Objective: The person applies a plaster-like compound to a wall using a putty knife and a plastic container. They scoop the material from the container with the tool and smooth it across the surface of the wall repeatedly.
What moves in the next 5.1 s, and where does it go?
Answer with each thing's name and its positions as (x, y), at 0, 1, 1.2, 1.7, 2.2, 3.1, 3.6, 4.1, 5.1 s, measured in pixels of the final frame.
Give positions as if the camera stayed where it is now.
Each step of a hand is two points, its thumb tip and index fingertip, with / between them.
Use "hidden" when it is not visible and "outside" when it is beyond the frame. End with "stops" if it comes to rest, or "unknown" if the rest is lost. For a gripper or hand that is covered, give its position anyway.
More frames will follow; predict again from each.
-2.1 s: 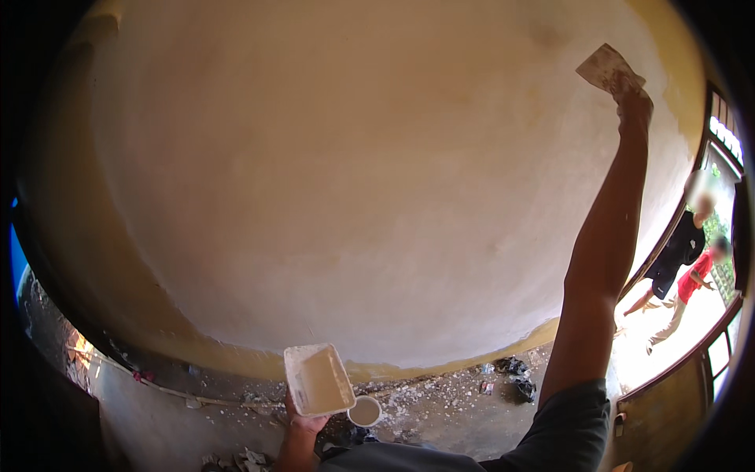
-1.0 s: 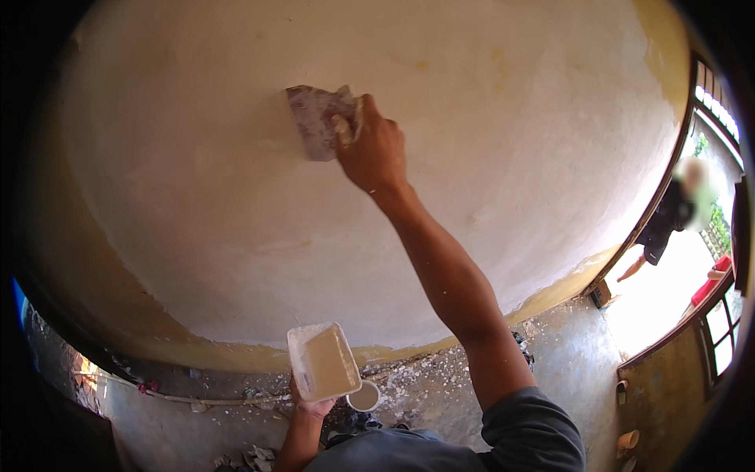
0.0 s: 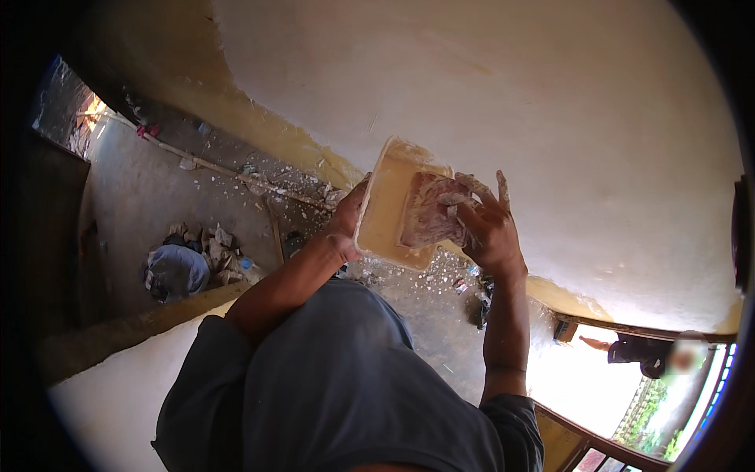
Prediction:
rectangular plastic container: (395, 203) (381, 171) (384, 168) (394, 173) (345, 129) (267, 164) (243, 153) (251, 146) (251, 143)
flat reddish putty knife: (433, 210) (378, 162) (384, 157) (413, 152) (474, 137) hidden hidden hidden hidden
left hand: (384, 205)/(403, 174) (353, 137)/(391, 140) (358, 139)/(389, 140) (364, 141)/(393, 143) (309, 117)/(350, 109) (239, 155)/(263, 147) (217, 149)/(242, 138) (225, 141)/(250, 132) (220, 142)/(246, 132)
right hand: (448, 221)/(451, 209) (397, 181)/(392, 174) (397, 179)/(397, 170) (430, 179)/(444, 189) (477, 172)/(495, 181) unknown

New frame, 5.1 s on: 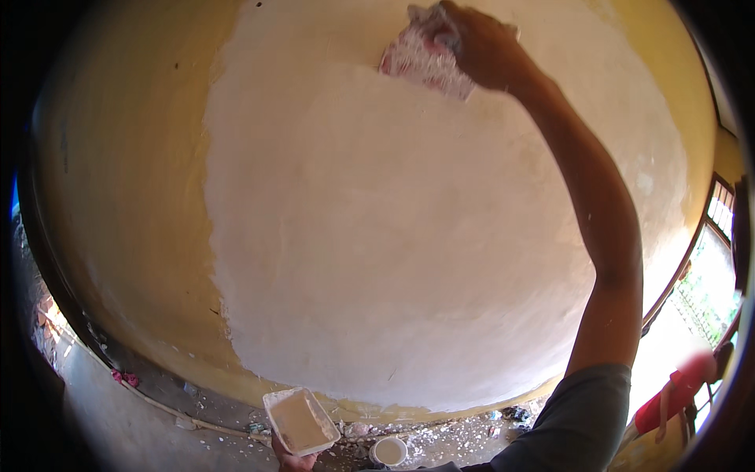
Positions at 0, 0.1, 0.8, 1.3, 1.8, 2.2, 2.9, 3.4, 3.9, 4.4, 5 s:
rectangular plastic container: (301, 421) (303, 421) (300, 423) (315, 426) (317, 421) (316, 421) (321, 417) (324, 414) (333, 413) (333, 413) (317, 419)
flat reddish putty knife: (425, 59) (455, 24) (502, 37) (594, 40) (292, 31) (562, 125) (503, 45) (515, 119) (484, 117) (364, 163) (417, 103)
left hand: (270, 425)/(290, 412) (271, 422)/(293, 410) (271, 426)/(290, 413) (287, 430)/(307, 418) (288, 421)/(308, 411) (287, 420)/(307, 410) (290, 414)/(312, 406) (295, 410)/(317, 404) (304, 410)/(326, 402) (303, 412)/(324, 404) (291, 417)/(309, 408)
right hand: (448, 42)/(434, 26) (471, 12)/outside (530, 14)/(521, 2) (595, 38)/(590, 31) outside (567, 113)/(559, 114) (527, 31)/(541, 21) (538, 114)/(539, 103) (507, 110)/(521, 102) (392, 150)/(379, 120) (433, 93)/(420, 67)

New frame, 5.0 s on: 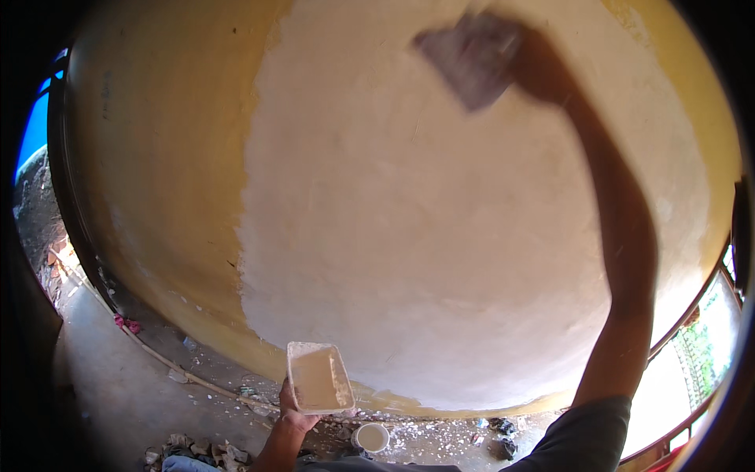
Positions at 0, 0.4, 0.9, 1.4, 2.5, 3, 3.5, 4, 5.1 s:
rectangular plastic container: (319, 378) (322, 377) (320, 376) (319, 376) (317, 375) (316, 374) (355, 392) (375, 395) (388, 393)
flat reddish putty knife: (462, 64) (415, 124) (375, 65) (425, 121) (406, 121) (423, 67) (437, 337) (402, 396) (392, 393)
left hand: (292, 371)/(313, 365) (297, 370)/(316, 364) (298, 369)/(316, 364) (293, 369)/(311, 364) (293, 369)/(311, 362) (294, 368)/(313, 363) (329, 383)/(350, 378) (357, 384)/(380, 380) (372, 381)/(391, 376)
right hand: (476, 56)/(467, 36) (445, 125)/(434, 99) (412, 64)/(401, 38) (434, 120)/(453, 117) (430, 113)/(427, 93) (443, 43)/(451, 30) (459, 338)/(464, 330) (416, 405)/(414, 397) (400, 407)/(395, 400)

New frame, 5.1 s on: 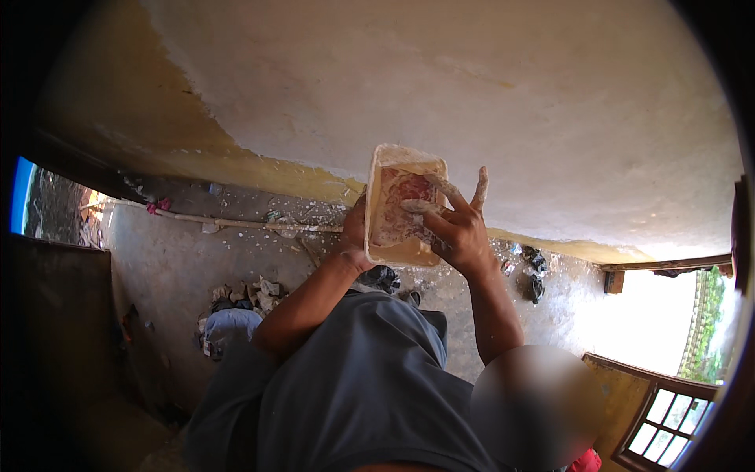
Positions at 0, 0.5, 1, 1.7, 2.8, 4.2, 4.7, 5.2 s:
rectangular plastic container: (405, 206) (400, 203) (395, 193) (339, 172) (303, 233) (313, 231) (320, 227) (308, 229)
flat reddish putty knife: (409, 206) (415, 192) (425, 197) (454, 165) (483, 50) (506, 100) (399, 140) (413, 96)
left hand: (380, 188)/(410, 180) (368, 181)/(400, 174) (359, 177)/(393, 172) (296, 183)/(327, 165) (276, 238)/(298, 223) (282, 239)/(305, 222) (290, 232)/(312, 219) (279, 236)/(301, 220)
right hand: (420, 229)/(412, 218) (436, 212)/(446, 221) (440, 221)/(453, 225) (455, 200)/(460, 201) (514, 48)/(515, 36) (518, 104)/(515, 92) (406, 154)/(398, 148) (434, 99)/(424, 92)

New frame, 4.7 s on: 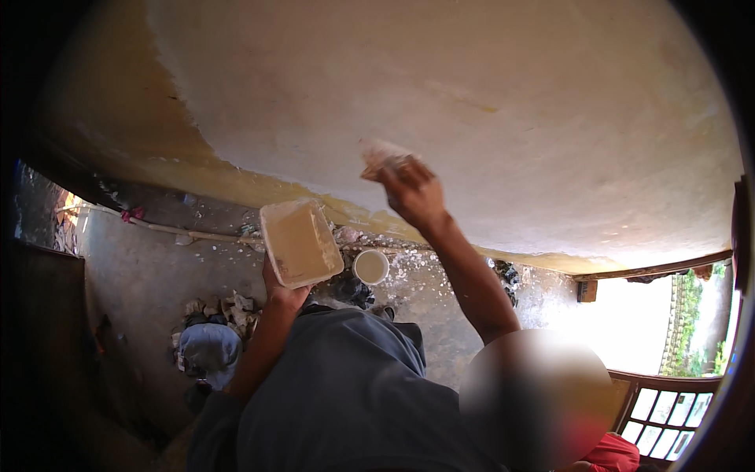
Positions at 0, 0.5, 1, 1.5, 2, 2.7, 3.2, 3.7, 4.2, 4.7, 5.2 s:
rectangular plastic container: (301, 242) (289, 244) (295, 241) (299, 240) (287, 242) (281, 246) (279, 249) (275, 254) (280, 253) (288, 251) (290, 248)
flat reddish putty knife: (382, 159) (397, 118) (406, 114) (443, 116) (340, 136) (332, 160) (423, 175) (363, 169) (353, 180) (321, 166) (395, 161)
left hand: (272, 246)/(293, 234) (261, 251)/(282, 235) (264, 247)/(285, 233) (269, 245)/(292, 231) (255, 251)/(278, 235) (247, 264)/(269, 243) (249, 265)/(271, 246) (246, 267)/(269, 249) (248, 267)/(270, 250) (258, 259)/(279, 245) (261, 256)/(282, 241)
right hand: (388, 173)/(380, 167) (417, 122)/(408, 114) (408, 129)/(425, 113) (450, 134)/(463, 126) (354, 161)/(354, 151) (333, 183)/(335, 173) (428, 190)/(432, 190) (368, 182)/(371, 180) (367, 193)/(369, 190) (335, 186)/(335, 176) (401, 177)/(407, 172)

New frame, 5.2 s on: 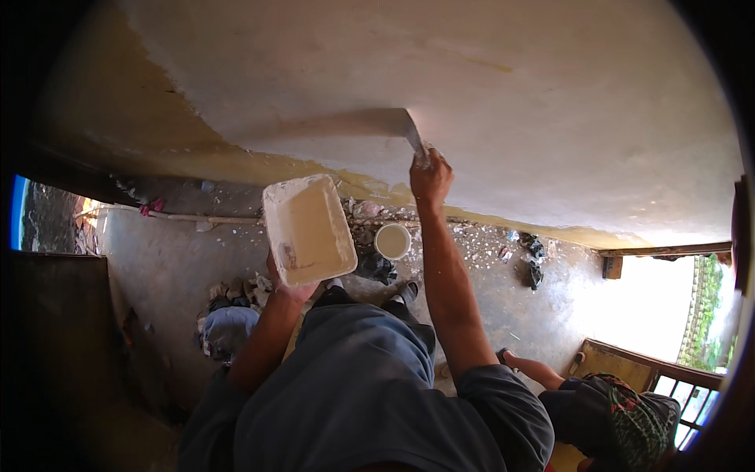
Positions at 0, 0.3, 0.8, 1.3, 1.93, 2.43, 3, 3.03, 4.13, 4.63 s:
rectangular plastic container: (308, 229) (313, 227) (323, 223) (315, 220) (304, 214) (313, 215) (307, 219) (307, 219) (329, 213) (350, 208)
flat reddish putty knife: (414, 133) (512, 167) (475, 156) (333, 127) (334, 8) (362, 124) (371, 51) (377, 33) (419, 169) (342, 210)
left hand: (278, 239)/(300, 223) (281, 235)/(304, 220) (289, 226)/(311, 212) (282, 232)/(301, 214) (273, 220)/(289, 198) (280, 226)/(299, 208) (278, 229)/(295, 210) (277, 231)/(293, 211) (295, 221)/(319, 204) (321, 192)/(360, 181)
right hand: (422, 150)/(428, 144) (502, 173)/(504, 173) (485, 176)/(486, 169) (336, 143)/(333, 135) (363, 32)/(360, 5) (366, 139)/(367, 134) (392, 54)/(389, 48) (400, 33)/(394, 27) (441, 183)/(438, 180) (387, 237)/(366, 229)

